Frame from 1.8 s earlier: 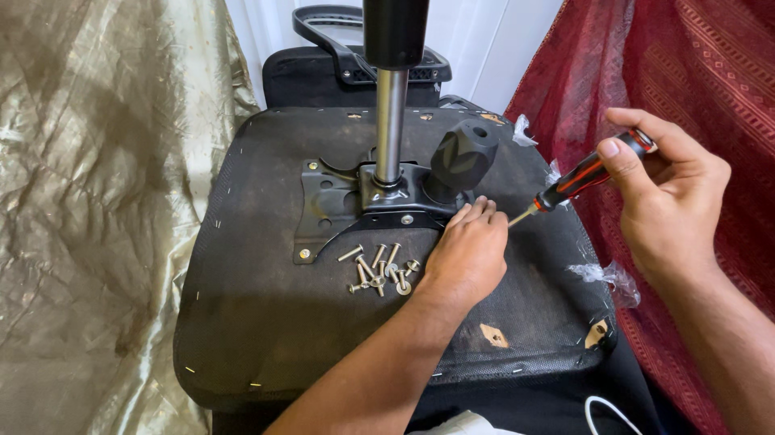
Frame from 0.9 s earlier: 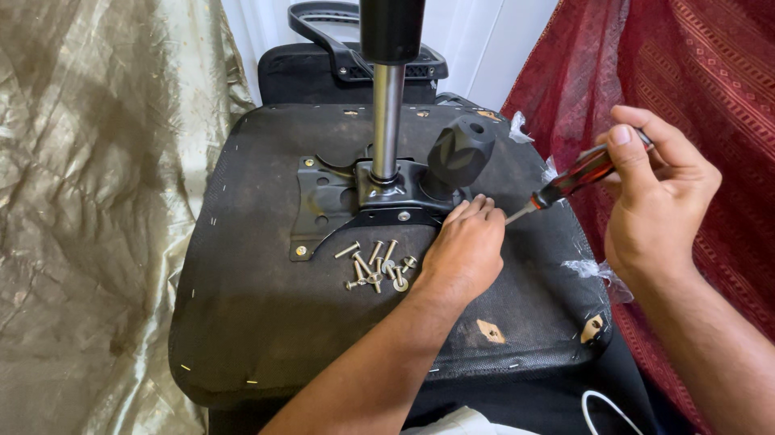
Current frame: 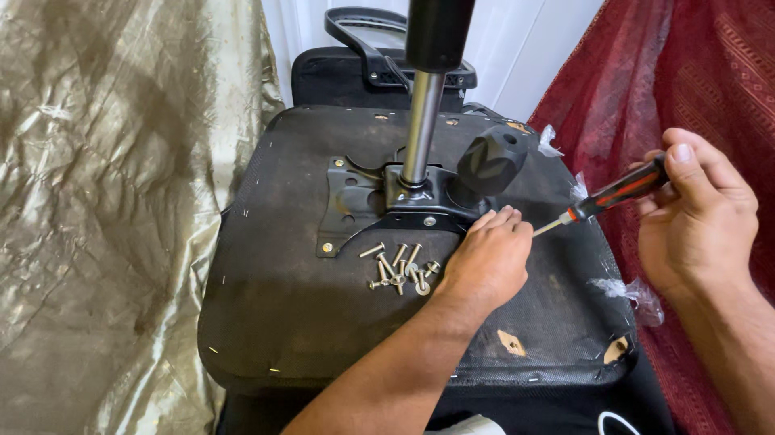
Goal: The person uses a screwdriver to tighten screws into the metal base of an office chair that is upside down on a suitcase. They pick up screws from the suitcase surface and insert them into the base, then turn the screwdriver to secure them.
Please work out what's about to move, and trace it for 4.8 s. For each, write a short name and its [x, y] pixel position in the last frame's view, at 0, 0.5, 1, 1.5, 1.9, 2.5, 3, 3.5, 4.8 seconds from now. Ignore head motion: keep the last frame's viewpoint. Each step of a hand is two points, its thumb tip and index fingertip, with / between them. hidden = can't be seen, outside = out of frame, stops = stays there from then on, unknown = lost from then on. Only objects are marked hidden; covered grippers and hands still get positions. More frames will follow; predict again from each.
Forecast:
red and black screwdriver: [605, 198] [604, 192] [602, 193] [603, 195] [602, 194] [601, 195] [597, 190] [605, 197] [566, 166]
left hand: [516, 252]/[522, 230] [516, 251]/[522, 227] [516, 249]/[523, 229] [513, 244]/[522, 228] [513, 246]/[521, 229] [514, 244]/[521, 229] [513, 242]/[521, 228] [534, 259]/[525, 192] [518, 216]/[530, 209]
right hand: [679, 153]/[676, 140] [689, 151]/[664, 132] [678, 154]/[673, 132] [647, 161]/[654, 140] [669, 163]/[666, 138] [630, 159]/[647, 140] [647, 170]/[647, 124] [663, 161]/[663, 147] [623, 94]/[592, 108]

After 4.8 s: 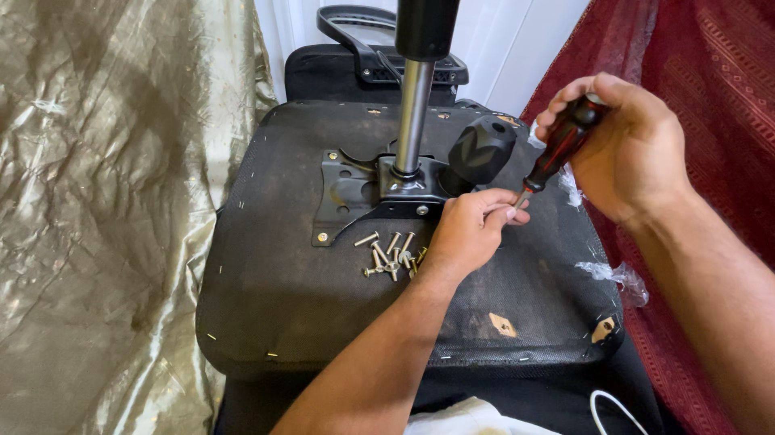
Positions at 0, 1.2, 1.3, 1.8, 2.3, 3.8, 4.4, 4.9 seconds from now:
red and black screwdriver: [553, 155] [532, 158] [531, 156] [543, 169] [537, 174] [539, 166] [564, 171] [560, 172]
left hand: [510, 207]/[522, 200] [505, 209]/[513, 202] [505, 209]/[510, 203] [510, 217]/[514, 208] [511, 219]/[515, 210] [492, 241]/[502, 224] [494, 241]/[507, 216] [497, 243]/[509, 217]
right hand: [607, 82]/[577, 98] [560, 82]/[551, 105] [558, 80]/[544, 103] [581, 96]/[580, 128] [585, 98]/[592, 139] [563, 136]/[553, 95] [595, 128]/[597, 103] [612, 131]/[594, 114]

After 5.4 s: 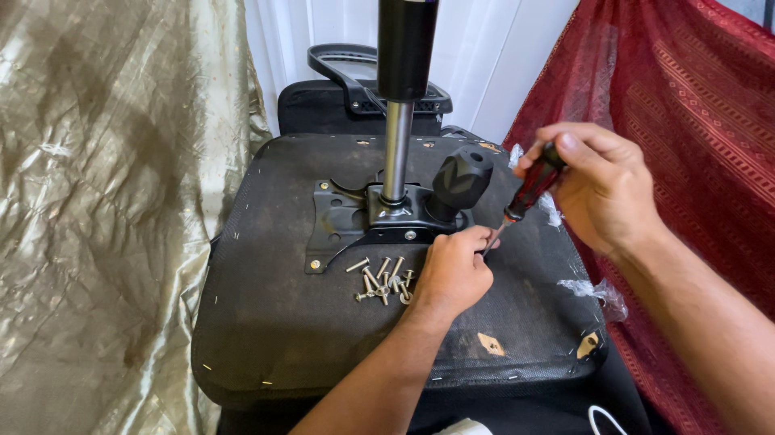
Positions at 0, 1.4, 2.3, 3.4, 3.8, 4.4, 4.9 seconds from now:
red and black screwdriver: [527, 195] [518, 193] [513, 207] [506, 199] [509, 198] [530, 192] [532, 196]
right hand: [566, 139]/[545, 136] [545, 132]/[548, 152] [552, 147]/[567, 180] [522, 130]/[539, 157] [534, 132]/[550, 164] [551, 150]/[552, 136] [558, 161]/[549, 140]

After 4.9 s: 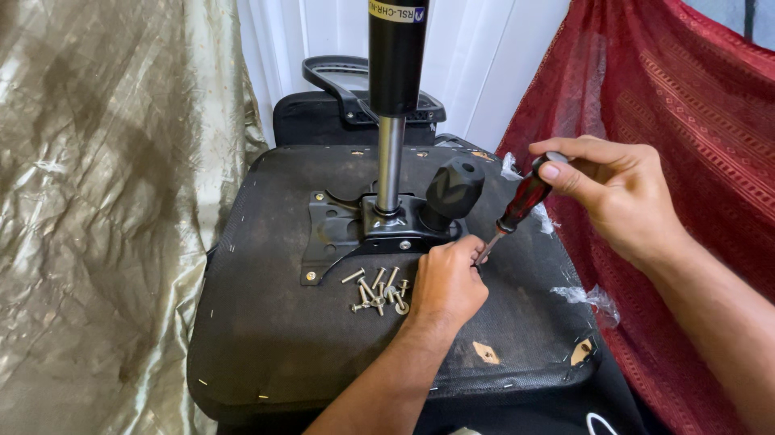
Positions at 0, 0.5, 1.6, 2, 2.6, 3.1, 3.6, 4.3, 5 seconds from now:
red and black screwdriver: [519, 205] [524, 214] [527, 212] [550, 219] [554, 226] [543, 216] [533, 214] [527, 206] [525, 203]
right hand: [543, 171]/[534, 151] [565, 183]/[542, 159] [567, 178]/[553, 158] [598, 182]/[587, 166] [605, 204]/[600, 169] [566, 194]/[570, 160] [575, 194]/[564, 156] [559, 177]/[551, 147] [559, 162]/[545, 143]

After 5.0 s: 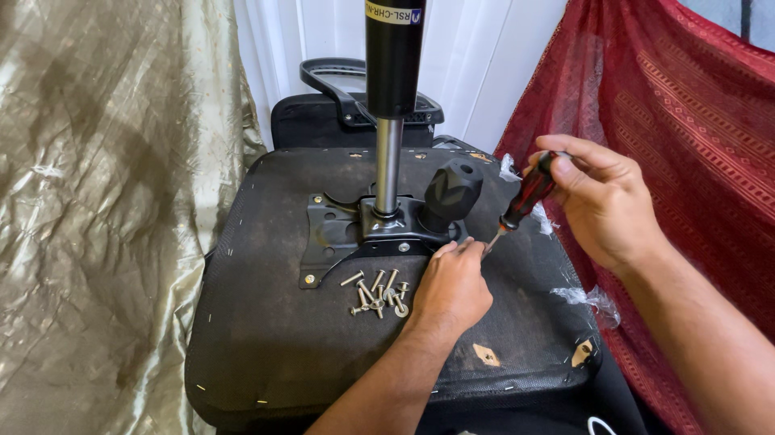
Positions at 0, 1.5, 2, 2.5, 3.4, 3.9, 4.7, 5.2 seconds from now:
right hand: [556, 162]/[542, 143] [557, 146]/[541, 138] [575, 145]/[548, 136] [571, 150]/[549, 140] [565, 147]/[548, 145] [570, 147]/[550, 146] [559, 147]/[547, 139] [554, 148]/[544, 136]

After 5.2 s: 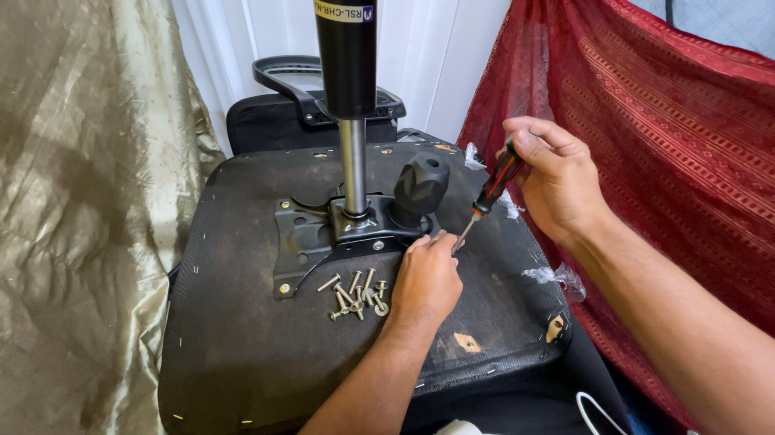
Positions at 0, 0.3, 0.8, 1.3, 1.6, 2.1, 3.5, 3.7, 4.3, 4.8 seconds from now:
right hand: [519, 134]/[508, 123] [544, 131]/[518, 125] [547, 128]/[519, 121] [545, 133]/[518, 124] [526, 134]/[513, 127] [546, 132]/[521, 125] [521, 133]/[520, 135] [529, 139]/[515, 125] [530, 136]/[515, 129] [530, 137]/[520, 132]

